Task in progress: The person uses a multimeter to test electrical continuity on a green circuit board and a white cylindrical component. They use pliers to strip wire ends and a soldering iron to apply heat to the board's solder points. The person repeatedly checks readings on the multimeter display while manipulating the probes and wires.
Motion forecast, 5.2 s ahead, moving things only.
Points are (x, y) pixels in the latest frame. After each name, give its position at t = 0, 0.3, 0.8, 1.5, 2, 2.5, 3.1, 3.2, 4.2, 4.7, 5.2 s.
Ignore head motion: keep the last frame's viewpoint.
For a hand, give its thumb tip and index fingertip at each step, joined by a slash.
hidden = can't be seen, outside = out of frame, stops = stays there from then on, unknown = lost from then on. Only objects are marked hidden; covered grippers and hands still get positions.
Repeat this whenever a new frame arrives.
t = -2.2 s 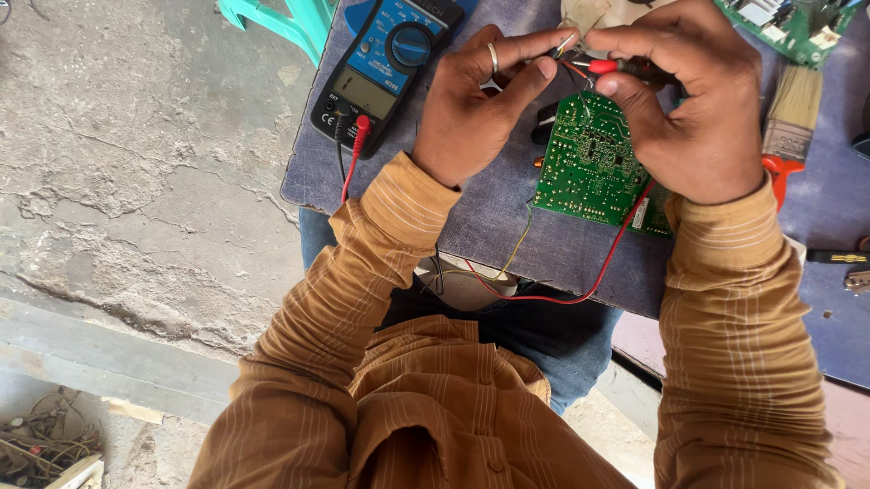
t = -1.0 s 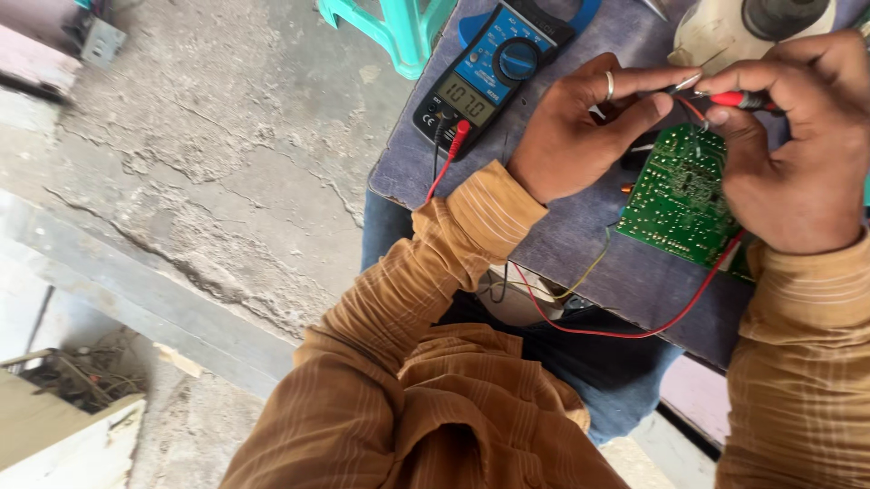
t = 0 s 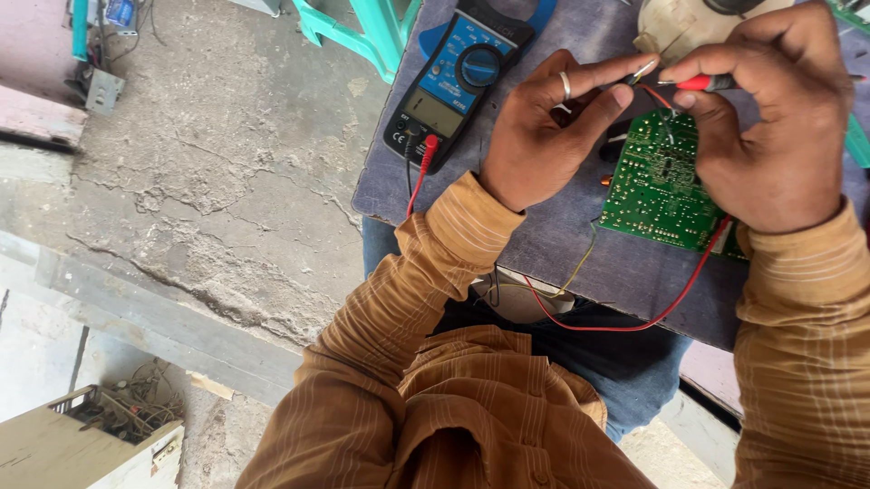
red multimeter probe: (720, 83) (737, 79) (724, 106) (721, 107) (728, 104) (728, 104) (725, 103) (726, 105) (721, 120) (772, 157) (780, 162)
right hand: (711, 111)/(692, 92) (717, 112)/(710, 87) (705, 128)/(710, 105) (700, 131)/(691, 109) (704, 134)/(692, 112) (709, 131)/(698, 111) (704, 130)/(693, 110) (705, 130)/(693, 111) (709, 142)/(701, 116) (702, 140)/(688, 130) (706, 146)/(690, 133)

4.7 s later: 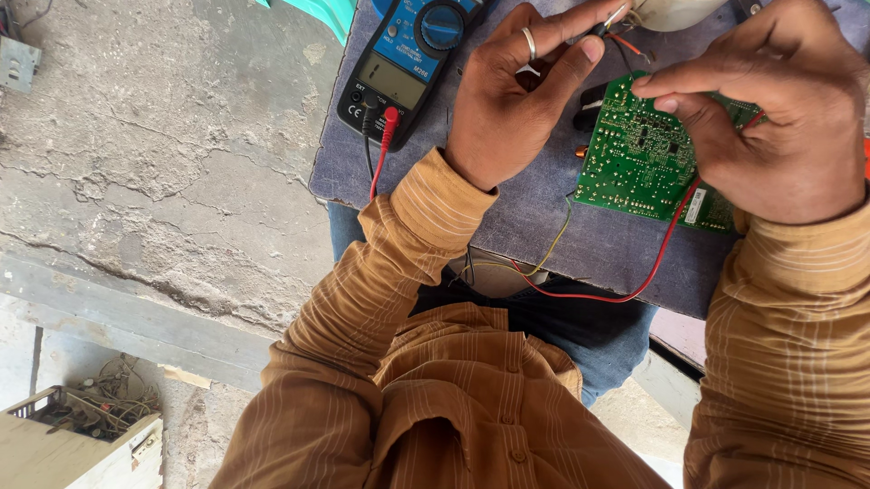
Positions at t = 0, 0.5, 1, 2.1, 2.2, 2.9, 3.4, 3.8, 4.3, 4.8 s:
red multimeter probe: (745, 122) (754, 126) hidden hidden hidden hidden (740, 99) (796, 48) (767, 60) (728, 71)
black multimeter probe: (560, 50) (565, 51) (564, 49) (566, 49) (566, 49) (566, 49) (565, 48) (560, 62) (570, 76) (569, 78)
left hand: (595, 53)/(605, 11) (594, 52)/(603, 16) (594, 52)/(603, 16) (594, 51)/(604, 12) (594, 50)/(604, 11) (595, 50)/(604, 14) (593, 50)/(602, 9) (592, 49)/outside (603, 65)/(624, 19) (602, 68)/(626, 19)
right hand: (675, 106)/(661, 96) (678, 112)/(663, 98) (685, 113)/(670, 102) (698, 114)/(677, 102) (699, 114)/(676, 103) (701, 114)/(680, 100) (693, 106)/(678, 87) (771, 60)/(796, 28) (742, 79)/(770, 52) (705, 90)/(734, 63)

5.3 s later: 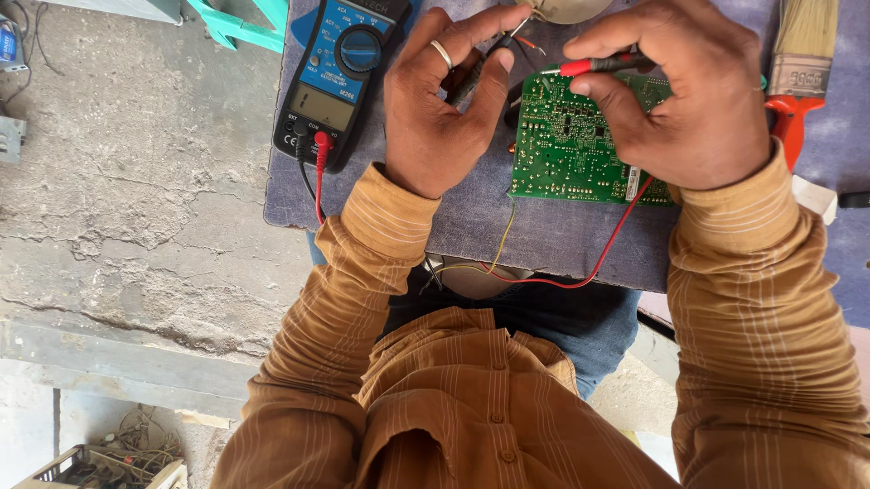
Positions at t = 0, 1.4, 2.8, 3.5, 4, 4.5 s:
red multimeter probe: (614, 64) hidden (610, 93) stops
black multimeter probe: (476, 72) (479, 73) (449, 73) (459, 74) (460, 81) (464, 85)
left hand: (506, 58)/(516, 20) (505, 53)/(514, 20) (459, 74)/(465, 49) (464, 78)/(473, 52) (469, 83)/(479, 56) (475, 84)/(486, 50)
right hand: (593, 83)/(594, 56) (612, 84)/(570, 78) unknown

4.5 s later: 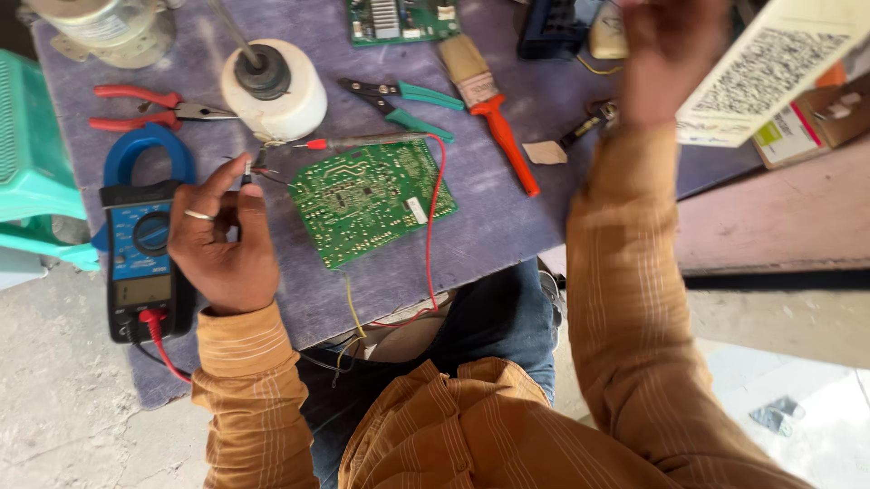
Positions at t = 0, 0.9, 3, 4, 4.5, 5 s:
black multimeter probe: (245, 190) (248, 198) (232, 198) (260, 219) (252, 224) (250, 225)
left hand: (257, 185)/(243, 159) (263, 180)/(246, 153) (246, 175)/(222, 149) (267, 196)/(250, 161) stops

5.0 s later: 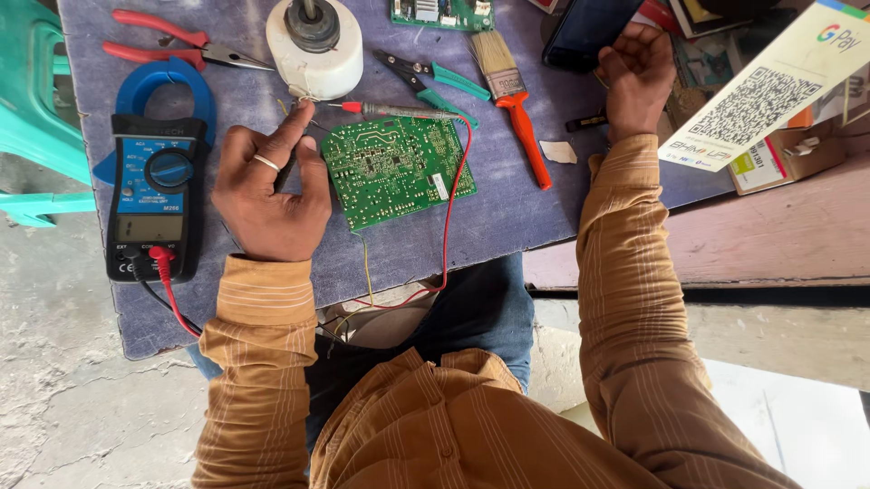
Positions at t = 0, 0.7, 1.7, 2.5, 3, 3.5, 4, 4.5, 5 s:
red multimeter probe: (394, 111) (394, 111) (394, 111) (394, 111) (394, 111) (399, 38) (338, 72) (347, 64) (338, 74)
black multimeter probe: (285, 168) (290, 164) (289, 160) (296, 161) (293, 159) (283, 125) (264, 119) (256, 119) (254, 120)
black smartphone: (590, 30) outside (600, 5) (600, 20) (600, 20) (600, 20) hidden hidden hidden
left hand: (303, 146)/(302, 103) (306, 144)/(309, 106) (309, 142)/(308, 109) (313, 140)/(315, 99) (307, 137)/(300, 92) (293, 114)/(277, 72) (275, 93)/(255, 68) (271, 98)/(246, 66) (270, 95)/(245, 67)
right hand: (605, 44)/(624, 25) (629, 14)/outside (612, 26)/outside (629, 30)/(649, 23) (422, 103)/(419, 83) (415, 68)/(415, 50) (356, 100)/(356, 84) (331, 110)/(331, 94) (321, 110)/(342, 100)

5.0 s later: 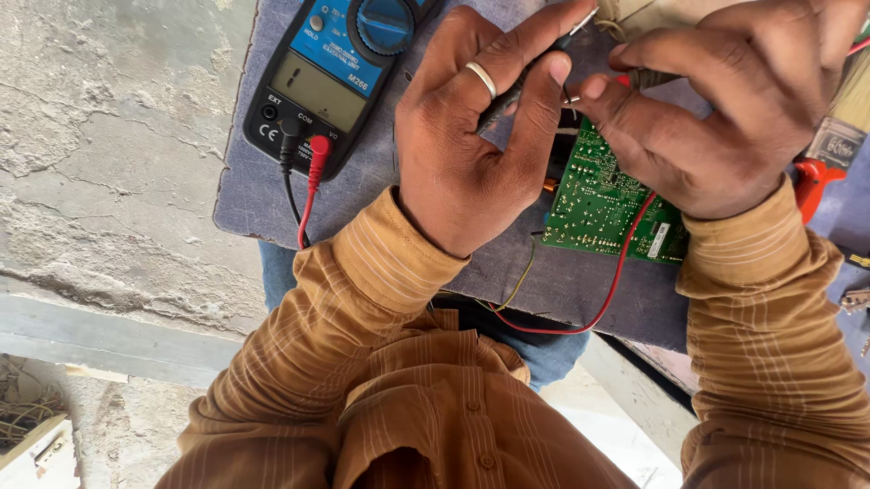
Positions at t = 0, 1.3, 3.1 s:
black multimeter probe: (511, 95) (516, 107) (520, 116)
left hand: (555, 70)/(565, 22) (555, 84)/(577, 34) (564, 93)/(589, 37)
right hand: (582, 109)/(619, 116) outside outside

